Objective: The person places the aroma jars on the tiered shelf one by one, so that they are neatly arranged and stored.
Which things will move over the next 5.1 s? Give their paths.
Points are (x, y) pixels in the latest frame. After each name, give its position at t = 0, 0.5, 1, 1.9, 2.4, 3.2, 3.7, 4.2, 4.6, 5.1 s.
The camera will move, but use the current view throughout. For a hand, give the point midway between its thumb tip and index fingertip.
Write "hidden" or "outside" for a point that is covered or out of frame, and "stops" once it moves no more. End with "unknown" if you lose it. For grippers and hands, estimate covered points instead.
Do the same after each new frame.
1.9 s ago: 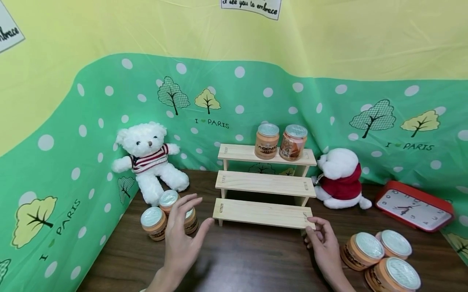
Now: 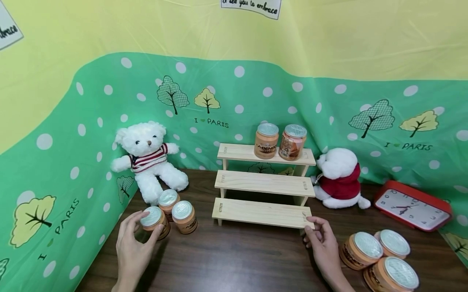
orange aroma jar with silver lid: (155, 223) (156, 222) (155, 223) (150, 221) (154, 217) (178, 209) (196, 198) (208, 182) (216, 175) (227, 162)
left hand: (160, 221) (161, 219) (160, 218) (154, 216) (159, 211) (185, 203) (203, 192) (217, 175) (225, 167) (237, 153)

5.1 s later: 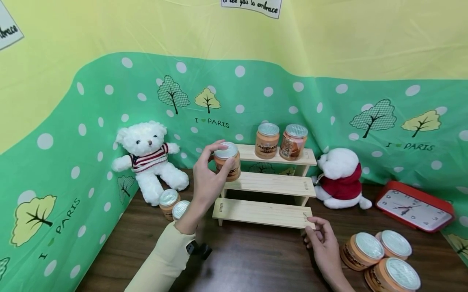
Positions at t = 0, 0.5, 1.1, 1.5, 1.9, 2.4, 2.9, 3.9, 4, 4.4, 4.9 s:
orange aroma jar with silver lid: (227, 161) (230, 155) (232, 150) (234, 146) (234, 144) (235, 141) stops
left hand: (237, 153) (241, 147) (242, 142) (243, 138) (242, 134) (242, 131) (243, 128) (238, 131) (237, 133) (236, 144) (237, 159)

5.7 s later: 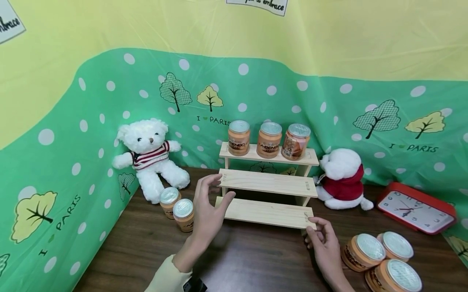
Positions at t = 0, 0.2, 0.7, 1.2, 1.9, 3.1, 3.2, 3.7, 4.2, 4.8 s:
orange aroma jar with silver lid: (185, 215) (185, 215) (185, 215) (185, 215) (187, 216) (189, 218) (189, 218) (193, 217) (197, 209) (211, 202)
left hand: (235, 184) (231, 191) (219, 202) (205, 209) (194, 215) (196, 223) (196, 222) (199, 221) (202, 211) (216, 203)

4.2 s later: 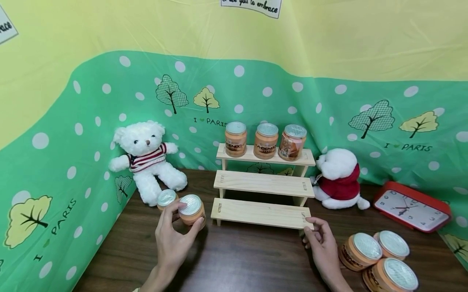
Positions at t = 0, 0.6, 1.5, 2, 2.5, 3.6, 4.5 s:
orange aroma jar with silver lid: (192, 211) (206, 203) (231, 191) (239, 187) (246, 181) (261, 176) (267, 174)
left hand: (199, 213) (214, 205) (241, 191) (249, 186) (255, 179) (271, 172) (267, 169)

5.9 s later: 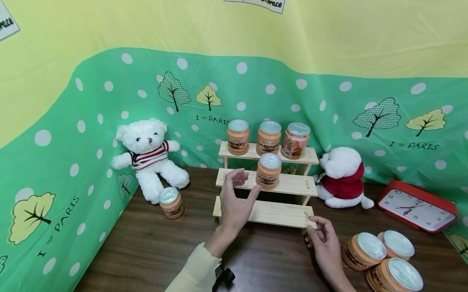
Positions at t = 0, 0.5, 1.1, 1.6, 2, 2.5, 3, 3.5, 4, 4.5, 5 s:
orange aroma jar with silver lid: (172, 203) (172, 203) (172, 203) (172, 203) (172, 203) (171, 203) (172, 203) (172, 203) (174, 203) (179, 200) (186, 195)
left hand: (259, 178) (248, 184) (228, 195) (205, 201) (191, 201) (182, 200) (178, 201) (177, 201) (181, 201) (187, 196) (194, 191)

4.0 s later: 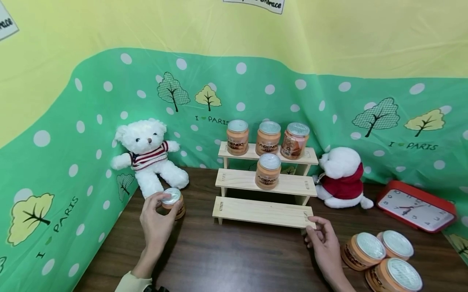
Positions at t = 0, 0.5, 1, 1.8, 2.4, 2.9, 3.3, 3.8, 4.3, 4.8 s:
orange aroma jar with silver lid: (173, 204) (178, 200) (186, 195) (203, 186) (219, 180) (229, 180) (231, 177) (235, 172) (235, 169) (235, 167)
left hand: (180, 201) (187, 196) (194, 191) (211, 182) (230, 175) (239, 174) (239, 170) (235, 161) (234, 159) (233, 166)

